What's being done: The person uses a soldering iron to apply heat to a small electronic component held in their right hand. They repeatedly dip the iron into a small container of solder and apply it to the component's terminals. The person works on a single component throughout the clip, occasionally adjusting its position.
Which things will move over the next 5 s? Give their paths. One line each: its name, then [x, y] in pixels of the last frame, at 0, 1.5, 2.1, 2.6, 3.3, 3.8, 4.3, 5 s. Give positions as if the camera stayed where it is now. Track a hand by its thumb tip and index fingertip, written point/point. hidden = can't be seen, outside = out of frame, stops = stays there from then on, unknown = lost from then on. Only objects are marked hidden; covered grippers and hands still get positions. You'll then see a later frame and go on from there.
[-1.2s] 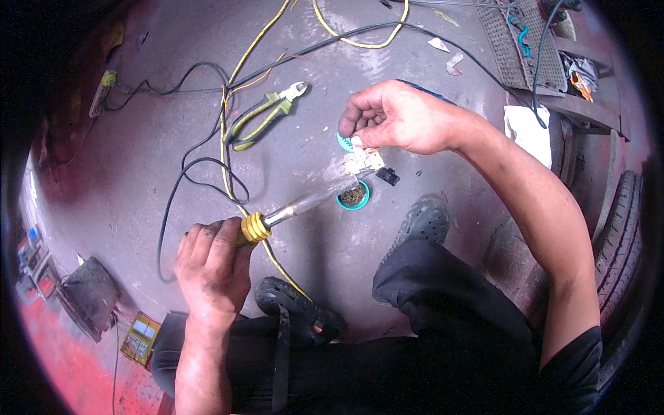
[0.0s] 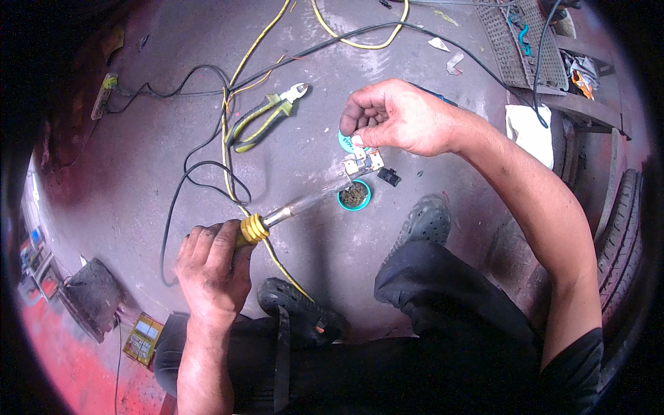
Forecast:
yellow-handled soldering iron: [280, 215] [224, 196] [220, 185] [265, 183] [295, 190] [305, 191] stops
small electronic component with copper terminals: [363, 162] [352, 155] [359, 132] stops
thin silver solder wire: hidden hidden [428, 109] [428, 109] [376, 145] [368, 144] hidden hidden
left hand: [247, 245]/[236, 223] [216, 239]/[194, 221] [228, 228]/[217, 226] [269, 223]/[262, 235] [288, 226]/[273, 220] [298, 221]/[280, 216] [299, 218]/[281, 212] [299, 215]/[280, 209]
right hand: [356, 144]/[349, 136] [353, 132]/[346, 122] [375, 120]/[374, 108] [408, 123]/[412, 103] [381, 152]/[383, 146] [371, 152]/[375, 144] [369, 150]/[371, 140] [367, 152]/[367, 142]

